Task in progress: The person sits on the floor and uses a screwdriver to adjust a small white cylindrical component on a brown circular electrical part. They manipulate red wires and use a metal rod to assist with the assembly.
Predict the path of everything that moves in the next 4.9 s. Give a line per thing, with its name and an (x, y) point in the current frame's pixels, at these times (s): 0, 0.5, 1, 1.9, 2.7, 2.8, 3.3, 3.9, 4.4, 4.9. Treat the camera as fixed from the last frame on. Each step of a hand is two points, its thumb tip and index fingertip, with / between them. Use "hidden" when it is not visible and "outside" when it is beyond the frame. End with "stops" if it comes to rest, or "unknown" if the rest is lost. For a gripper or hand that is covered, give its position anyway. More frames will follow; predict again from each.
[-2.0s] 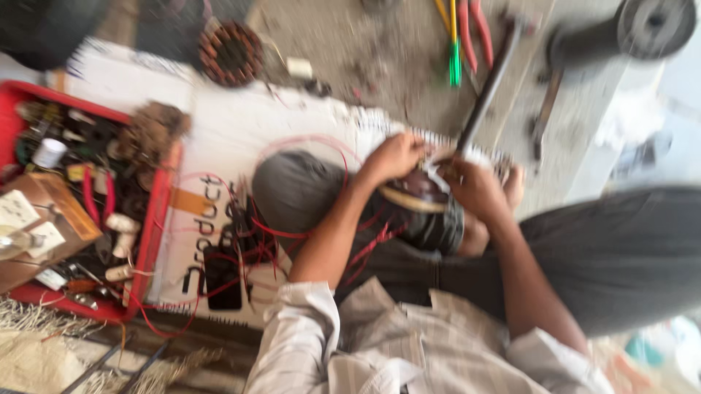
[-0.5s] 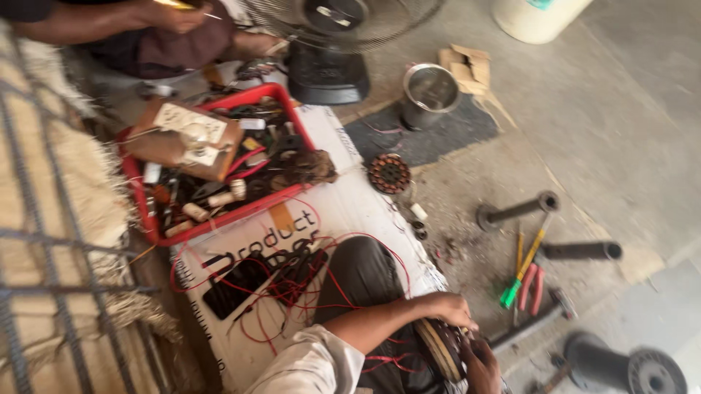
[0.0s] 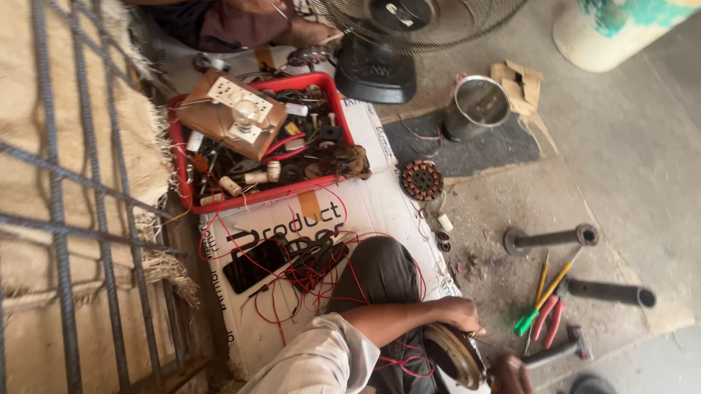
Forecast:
round brown fan motor housing: (453, 355) (444, 352) (502, 310) (504, 312) (512, 304) (514, 302) (514, 301) (512, 305) (510, 311) (511, 313)
small yellow screwdriver: hidden hidden (489, 379) (516, 352) (479, 375) (478, 372) (480, 370) (475, 365) (466, 363) (471, 358)
left hand: (489, 338)/(469, 332) (480, 327)/(475, 330) (509, 315)/(518, 304) (519, 318)/(518, 305) (527, 312)/(530, 304) (528, 312)/(531, 305) (530, 309)/(529, 302) (530, 316)/(532, 309) (529, 324)/(530, 315) (531, 323)/(530, 314)
right hand: (493, 348)/(503, 345) (497, 367)/(484, 353) (528, 374)/(507, 362) (511, 334)/(506, 342) (469, 352)/(470, 354) (470, 352)/(472, 357) (471, 350)/(472, 356) (467, 346)/(468, 350) (473, 350)/(477, 341) (483, 348)/(483, 341)

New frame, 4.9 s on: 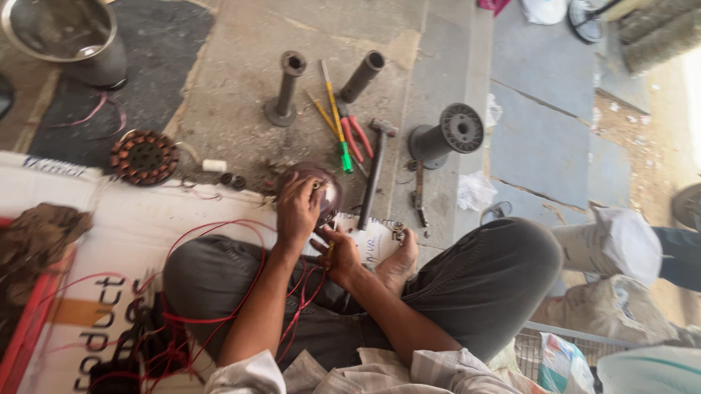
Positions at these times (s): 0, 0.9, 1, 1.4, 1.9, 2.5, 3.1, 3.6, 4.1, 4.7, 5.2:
small yellow screwdriver: (331, 243) (345, 240) (347, 241) (347, 245) (355, 231) (353, 238) (352, 224) (333, 218) (340, 217) (333, 209) (338, 200)
small metal ring clamp: hidden hidden hidden hidden hidden hidden (323, 216) (307, 221) (314, 197) stops
left hand: (323, 186)/(317, 180) (326, 192)/(320, 184) (327, 193)/(321, 184) (334, 197)/(321, 180) (279, 168)/(279, 160) (271, 167)/(270, 161) (305, 220)/(312, 219) (307, 209)/(301, 216) (318, 198)/(316, 189) (321, 199)/(315, 190) (320, 211)/(318, 184)
right hand: (328, 229)/(325, 222) (347, 219)/(346, 207) (349, 218)/(347, 210) (345, 224)/(345, 218) (340, 231)/(346, 225) (339, 235)/(344, 229) (341, 238)/(342, 209) (317, 228)/(336, 220) (321, 221)/(334, 218) (317, 212)/(324, 198) (321, 204)/(331, 190)

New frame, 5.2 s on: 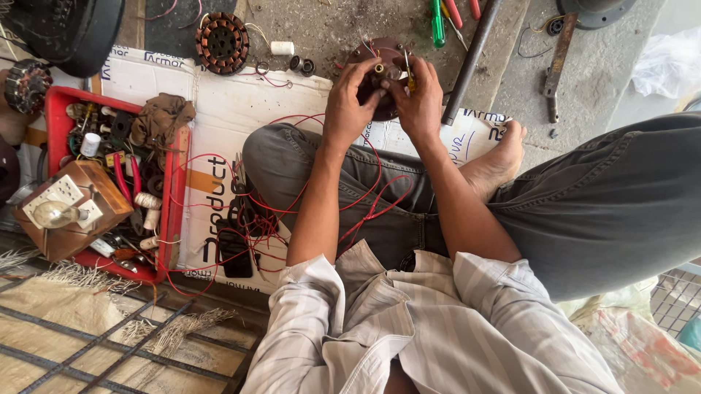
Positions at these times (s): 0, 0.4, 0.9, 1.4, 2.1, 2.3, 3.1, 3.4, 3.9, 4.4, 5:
small yellow screwdriver: (410, 76) (412, 76) (416, 75) (395, 111) (396, 106) (396, 105) (393, 97) (393, 98) (393, 95) (394, 95) (395, 101)
right hand: (388, 82)/(400, 62) (388, 83)/(401, 62) (388, 80)/(403, 63) (389, 115)/(400, 103) (391, 108)/(399, 101) (392, 107)/(399, 102) (404, 94)/(392, 100) (390, 100)/(396, 98) (397, 97)/(393, 101) stops

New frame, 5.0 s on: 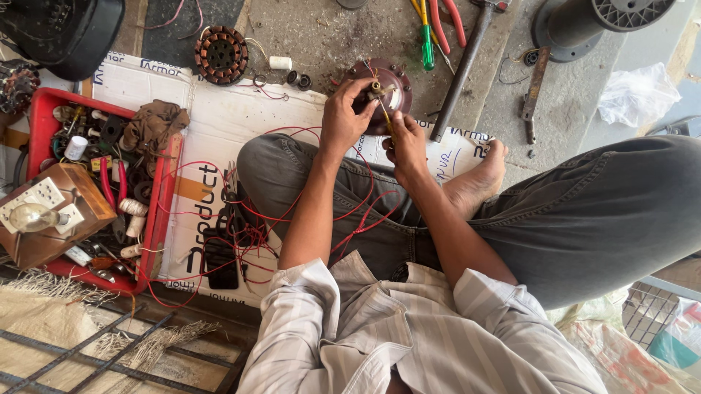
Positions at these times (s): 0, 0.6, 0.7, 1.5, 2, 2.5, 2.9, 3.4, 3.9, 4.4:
small yellow screwdriver: (388, 119) (388, 114) (387, 115) (388, 115) (389, 118) (388, 113) (391, 123) (354, 100) (312, 49) (279, 9)
small metal ring clamp: (376, 94) (376, 93) (376, 93) (378, 93) (378, 93) (377, 93) (373, 92) (368, 94) (364, 95) (359, 97)
left hand: (378, 101)/(373, 75) (378, 101)/(374, 77) (377, 100)/(373, 77) (379, 100)/(375, 77) (380, 102)/(376, 77) (378, 101)/(374, 77) (375, 101)/(371, 76) (354, 90)/(358, 70) (374, 99)/(366, 92) (367, 109)/(356, 86)
right hand: (393, 114)/(389, 120) (385, 116)/(389, 116) (393, 113)/(388, 119) (388, 115)/(389, 116) (396, 114)/(389, 118) (389, 115)/(389, 113) (393, 113)/(389, 114) (329, 97)/(341, 89) (270, 78)/(245, 74) (282, 37)/(286, 21)

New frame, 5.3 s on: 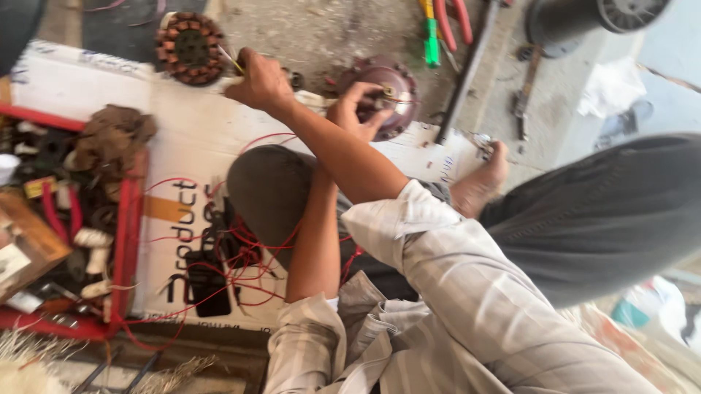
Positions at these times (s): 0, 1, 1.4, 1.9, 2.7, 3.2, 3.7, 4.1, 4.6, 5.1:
small yellow screwdriver: (234, 65) hidden hidden (405, 115) (404, 115) (405, 136) (406, 154) hidden hidden hidden
white cylindrical capacitor with wires: hidden hidden hidden (373, 97) (367, 95) (367, 93) (361, 87) stops
small metal ring clamp: (383, 98) hidden hidden (367, 79) (373, 90) (370, 89) (361, 84) stops
left hand: (390, 111)/(379, 88) (337, 77)/(326, 63) (347, 62)/(335, 33) (375, 96)/(373, 72) (371, 104)/(367, 87) (365, 96)/(360, 78) (353, 115)/(357, 109) (368, 144)/(371, 131) (371, 146)/(370, 135) (369, 131)/(368, 121)

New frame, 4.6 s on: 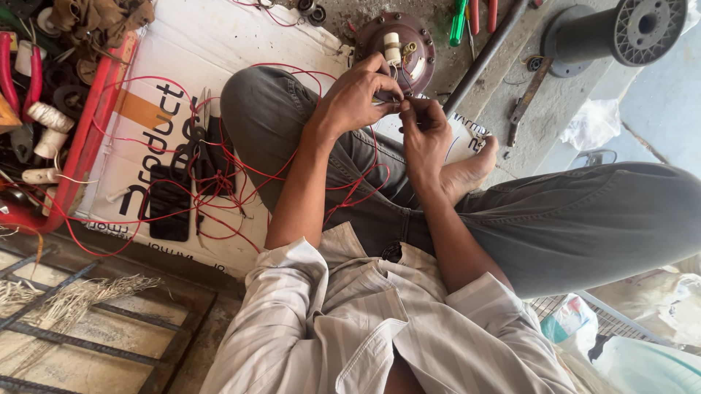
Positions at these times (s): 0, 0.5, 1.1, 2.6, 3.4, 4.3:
left hand: (395, 108)/(397, 96) (399, 91)/(400, 81) (398, 91)/(400, 84) stops
right hand: (403, 104)/(404, 106) (410, 99)/(418, 87) (409, 92)/(414, 87) (416, 93)/(415, 98) (414, 91)/(422, 88) (429, 88)/(440, 85)

